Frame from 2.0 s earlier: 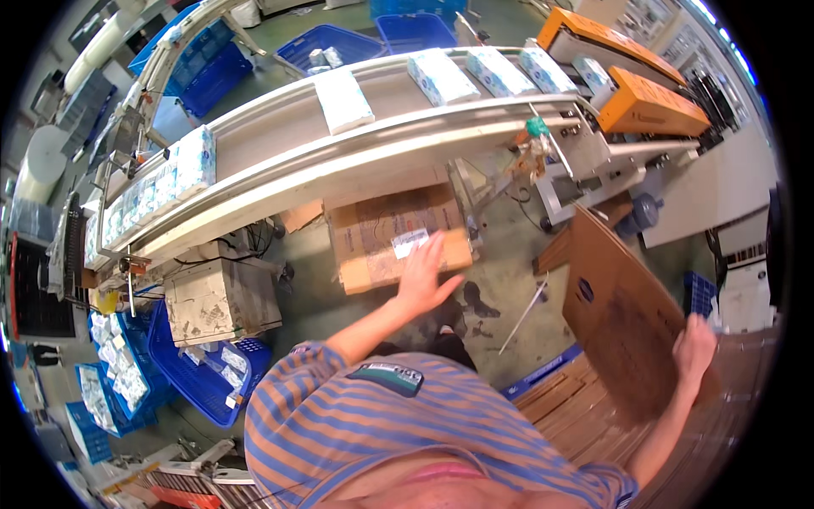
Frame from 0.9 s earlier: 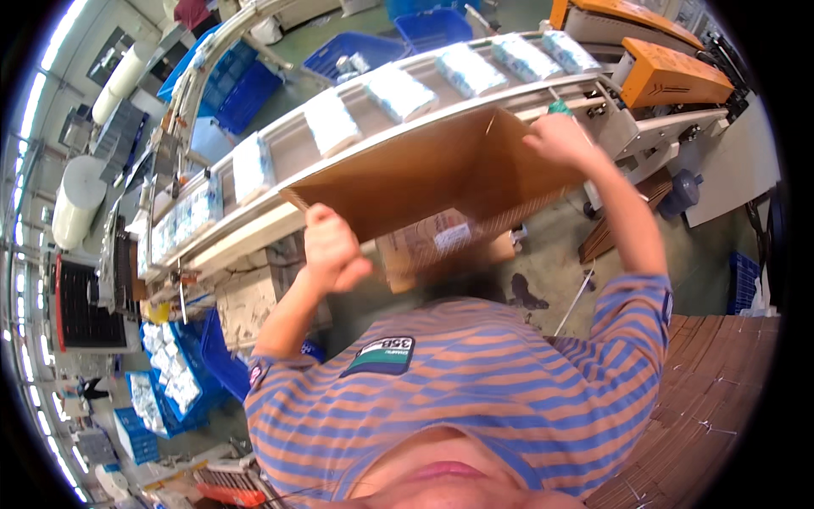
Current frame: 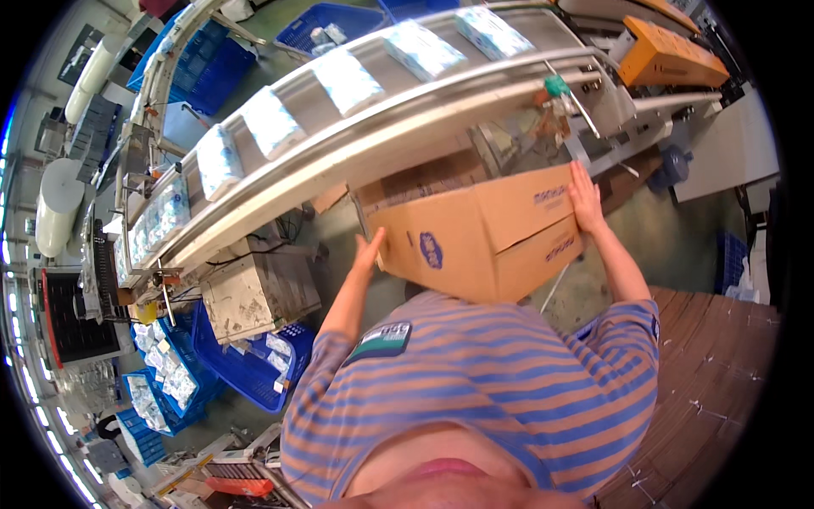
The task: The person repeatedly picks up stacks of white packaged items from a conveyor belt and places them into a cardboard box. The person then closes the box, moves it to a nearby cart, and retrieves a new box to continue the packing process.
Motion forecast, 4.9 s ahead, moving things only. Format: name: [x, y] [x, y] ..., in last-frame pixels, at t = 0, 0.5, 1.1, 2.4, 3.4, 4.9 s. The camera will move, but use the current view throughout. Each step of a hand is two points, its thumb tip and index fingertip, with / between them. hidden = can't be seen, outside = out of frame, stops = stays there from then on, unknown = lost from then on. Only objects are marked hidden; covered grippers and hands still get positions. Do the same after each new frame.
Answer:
brown cardboard box: [477, 235] [484, 206] [397, 190] [448, 194] stops
row of white and blue tissue packs: hidden hidden hidden [461, 45] [505, 42] [452, 216]
left hand: [379, 231]/[362, 236] [390, 241]/[393, 239] [467, 188]/[464, 168] [452, 57]/[436, 51] [469, 50]/[445, 47] [426, 208]/[424, 230]
right hand: [570, 185]/[572, 164] [592, 181]/[585, 170] [483, 155]/[478, 146] [478, 61]/[483, 51] [555, 26]/[569, 34] [456, 195]/[465, 198]

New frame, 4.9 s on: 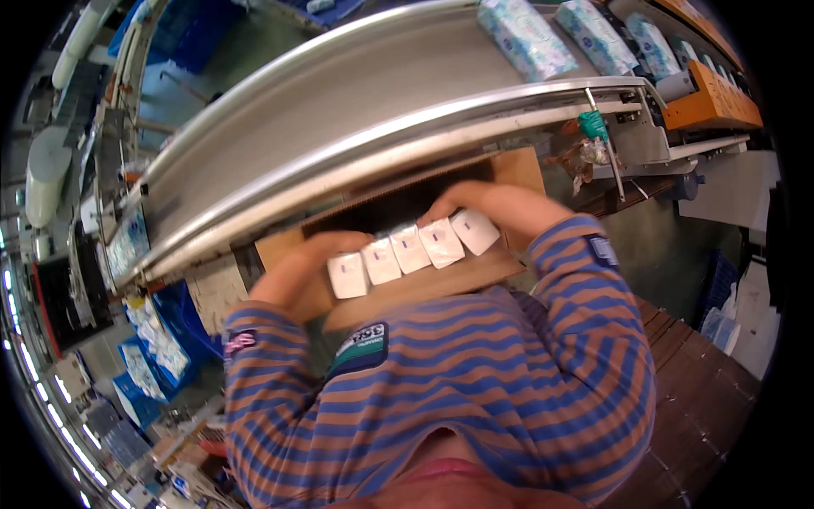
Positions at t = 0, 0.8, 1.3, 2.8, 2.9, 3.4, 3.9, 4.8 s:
row of white and blue tissue packs: [411, 252] [419, 229] stops
row of white and blue tissue packs: hidden [356, 80] [465, 44] [420, 161] [415, 237] [409, 223] [407, 211] [406, 194]
left hand: [383, 239]/[380, 259] [359, 87]/[328, 43] [461, 57]/[419, 24] [310, 227]/[253, 167] [327, 276]/[284, 220] [383, 247]/[362, 207] [394, 232]/[380, 206] [352, 80]/[316, 68]
right hand: [418, 232]/[433, 224] [502, 82]/[506, 59] [531, 43]/[553, 36] [546, 177]/[582, 68] [520, 242]/[548, 152] [451, 231]/[453, 184] [412, 229]/[424, 195] [387, 73]/[411, 33]

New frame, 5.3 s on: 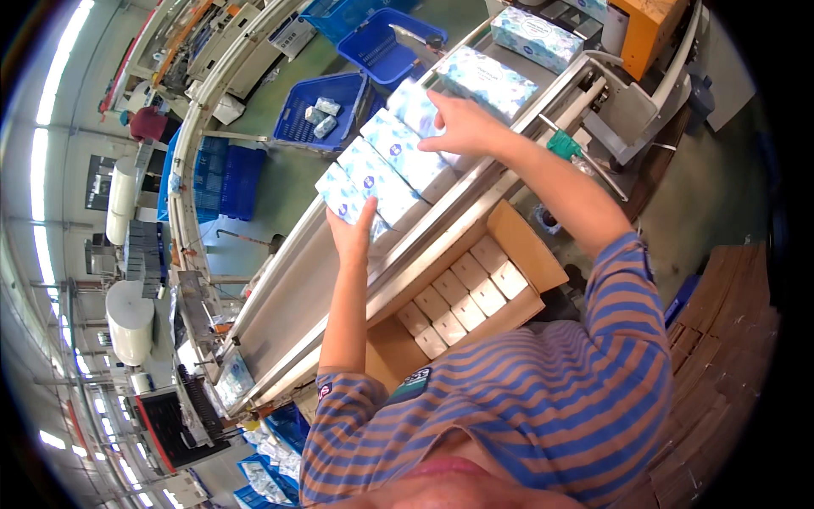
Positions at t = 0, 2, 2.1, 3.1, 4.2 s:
row of white and blue tissue packs: [394, 163] [455, 333] stops
row of white and blue tissue packs: hidden hidden hidden [387, 175] [377, 276]
left hand: [373, 199]/[343, 191] [422, 324]/[415, 326] [416, 319]/[410, 320] [366, 216]/[329, 208] [321, 352]/[284, 333]
right hand: [421, 148]/[426, 100] [463, 305]/[471, 289] [457, 304]/[465, 288] [415, 149]/[432, 112] [434, 261]/[438, 144]

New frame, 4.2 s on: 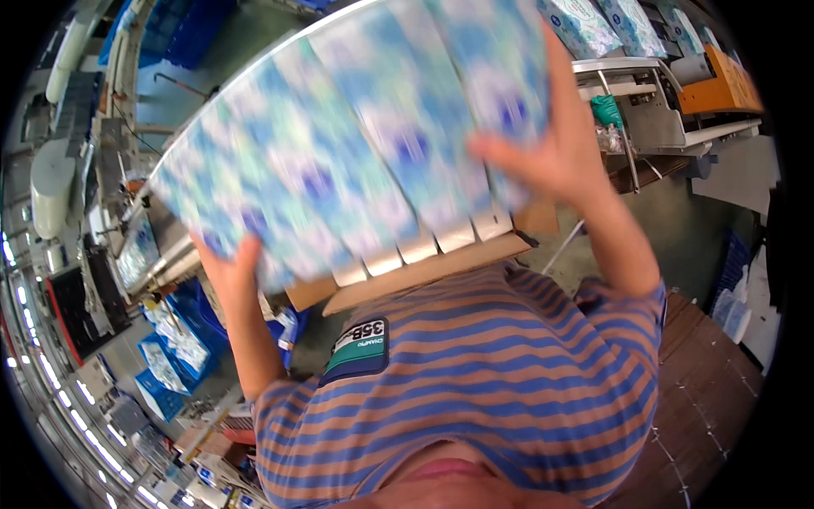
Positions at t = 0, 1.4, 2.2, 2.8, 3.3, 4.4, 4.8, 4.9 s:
brown cardboard box: [426, 255] [403, 225] [418, 217] [469, 185] [362, 357] [345, 474] [323, 474] [316, 476]
row of white and blue tissue packs: [356, 146] [400, 182] hidden hidden hidden hidden hidden hidden
left hand: [254, 236]/[209, 206] [300, 252]/[271, 245] [364, 225]/[330, 201] [377, 197]/[395, 199] [335, 399]/[347, 384] [394, 482]/[392, 471] [345, 486]/[363, 489] [336, 487]/[354, 490]
right hand: [461, 147]/[514, 25] [540, 163]/[547, 134] [513, 161]/[533, 144] [581, 138]/[576, 138] [372, 281]/[376, 269] [341, 491]/[334, 489] [312, 489]/[303, 489] [312, 487]/[303, 489]

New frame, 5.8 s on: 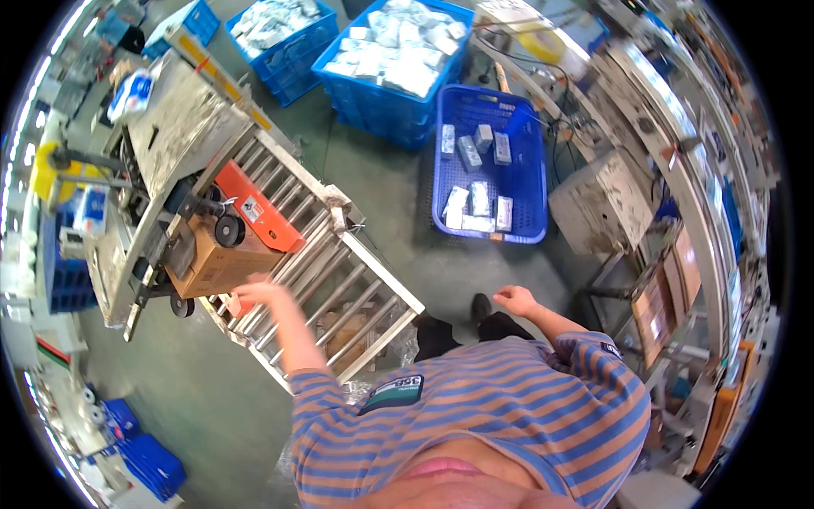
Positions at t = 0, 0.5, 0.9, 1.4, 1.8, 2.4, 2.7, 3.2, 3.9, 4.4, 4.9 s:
brown cardboard box: hidden [627, 427] [627, 427] [627, 427] [632, 426] [616, 441] [622, 462] [705, 412] [705, 309] [698, 329] [696, 327]
left hand: [242, 279]/[251, 275] [581, 280]/[571, 275] [624, 318]/[616, 312] [646, 329]/[641, 324] [637, 358]/[631, 347] [639, 376]/[633, 366] [646, 372]/[644, 359] [712, 382]/[727, 367] [715, 313]/[725, 307] [695, 338]/[695, 328] [703, 328]/[713, 308]
right hand: [494, 301]/[500, 298] [579, 354]/[578, 355] [614, 374]/[607, 378] [639, 416]/[627, 421] [635, 419]/[627, 421] [618, 441]/[613, 444] [638, 479]/[637, 479] unknown

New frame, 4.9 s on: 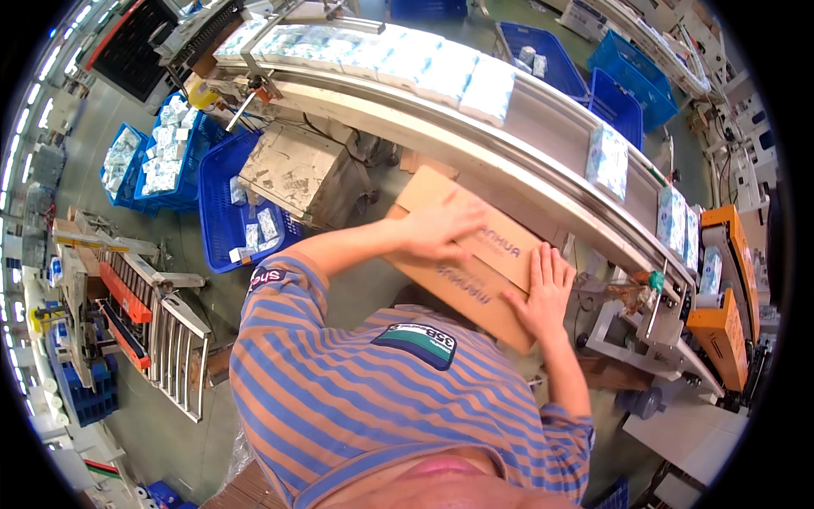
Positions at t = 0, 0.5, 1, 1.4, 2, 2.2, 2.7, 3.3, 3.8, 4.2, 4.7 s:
brown cardboard box: [471, 255] [542, 286] [540, 244] [529, 270] [565, 291] stops
row of white and blue tissue packs: hidden hidden hidden hidden [560, 148] [576, 153] [604, 178] [616, 184] [608, 175] [634, 266] [519, 318]
left hand: [465, 254]/[484, 210] [448, 232]/[454, 229] [550, 279]/[560, 262] [472, 225]/[469, 180] [543, 139]/[534, 103] [564, 139]/[548, 118] [589, 168]/[562, 133] [586, 162]/[560, 132] [584, 151]/[566, 135] [603, 241]/[586, 168] [532, 299]/[520, 296]
right hand: [521, 290]/[540, 259] [641, 349]/[626, 323] [588, 276]/[602, 265] [595, 303]/[590, 300] [608, 194]/[617, 185] [583, 161]/[601, 154] [628, 190]/[647, 193] [646, 205]/[651, 214] [634, 193]/[652, 189] [656, 291]/[673, 258] [517, 303]/[510, 301]

